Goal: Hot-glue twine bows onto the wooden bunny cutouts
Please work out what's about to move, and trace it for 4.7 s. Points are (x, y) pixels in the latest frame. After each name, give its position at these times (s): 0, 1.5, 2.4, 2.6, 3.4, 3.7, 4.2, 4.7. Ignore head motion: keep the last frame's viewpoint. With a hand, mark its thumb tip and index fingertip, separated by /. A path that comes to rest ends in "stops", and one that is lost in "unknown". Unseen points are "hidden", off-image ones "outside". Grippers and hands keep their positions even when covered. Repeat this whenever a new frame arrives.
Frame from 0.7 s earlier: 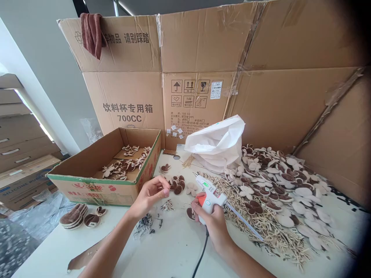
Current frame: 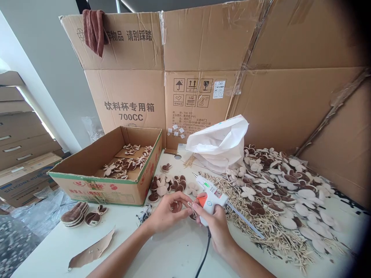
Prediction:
left hand: (192, 209)/(193, 204) (191, 203)/(190, 210) (169, 190)/(163, 204) (175, 193)/(170, 201) (192, 208)/(191, 213) (190, 204)/(190, 210) (190, 203)/(190, 209) (183, 196)/(183, 202)

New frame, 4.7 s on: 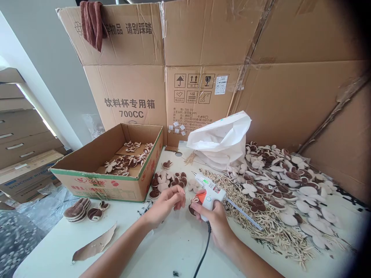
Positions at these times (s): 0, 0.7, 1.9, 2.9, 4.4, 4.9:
white hot glue gun: (211, 192) (211, 193) (212, 193) (215, 194) (218, 195) (219, 195)
small twine bow: (193, 202) (194, 200) (192, 200) (192, 199) (195, 212) hidden
left hand: (184, 192)/(183, 198) (180, 196)/(174, 197) (188, 198)/(190, 198) (187, 199)/(189, 199) (192, 202)/(196, 206) (190, 207)/(197, 203)
right hand: (193, 201)/(199, 194) (194, 201)/(199, 193) (195, 197)/(200, 193) (198, 196)/(201, 193) (207, 193)/(206, 197) (207, 192)/(205, 198)

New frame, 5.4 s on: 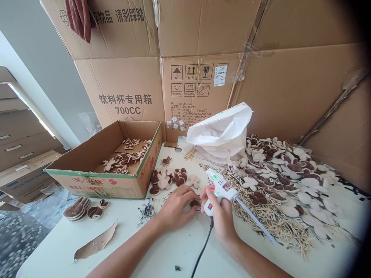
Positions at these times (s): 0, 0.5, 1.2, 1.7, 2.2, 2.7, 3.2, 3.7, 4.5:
left hand: (193, 206)/(201, 203) (195, 205)/(200, 202) (195, 206)/(197, 201) (190, 202)/(197, 203) (192, 200)/(196, 201) (192, 200)/(196, 200) (191, 199)/(195, 201) stops
right hand: (208, 187)/(207, 191) (208, 187)/(207, 191) (208, 187)/(206, 193) (208, 186)/(206, 194) (206, 187)/(205, 194) (204, 188)/(204, 201) (202, 189)/(202, 202) stops

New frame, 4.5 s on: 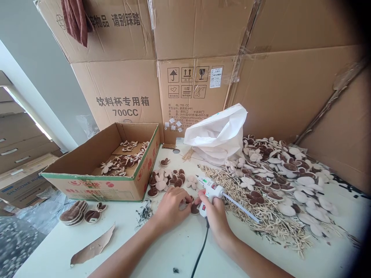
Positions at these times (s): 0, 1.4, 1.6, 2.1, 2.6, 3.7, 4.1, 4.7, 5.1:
brown bunny cutout: (194, 208) (194, 209) (194, 208) (194, 208) (194, 209) (184, 197) (185, 194) (185, 195) (187, 191)
left hand: (189, 203)/(191, 204) (190, 208)/(193, 208) (192, 210)/(192, 209) (192, 210)/(191, 212) (192, 209)/(192, 208) (188, 202)/(186, 192) (189, 198)/(190, 193) (194, 202)/(191, 201) (191, 194)/(188, 197)
right hand: (199, 191)/(198, 203) (199, 191)/(199, 203) (199, 191)/(198, 203) (199, 191)/(199, 203) (199, 191)/(199, 203) (198, 191)/(198, 191) stops

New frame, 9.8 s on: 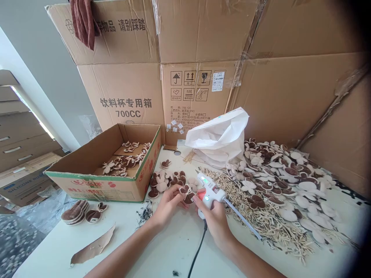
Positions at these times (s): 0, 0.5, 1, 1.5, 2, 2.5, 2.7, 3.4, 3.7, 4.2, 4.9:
left hand: (187, 192)/(187, 196) (188, 192)/(187, 197) (188, 193)/(189, 198) (186, 193)/(186, 199) (188, 194)/(185, 199) (186, 194)/(186, 198) (182, 192)/(183, 189) (184, 195)/(187, 196) (186, 194)/(185, 194) stops

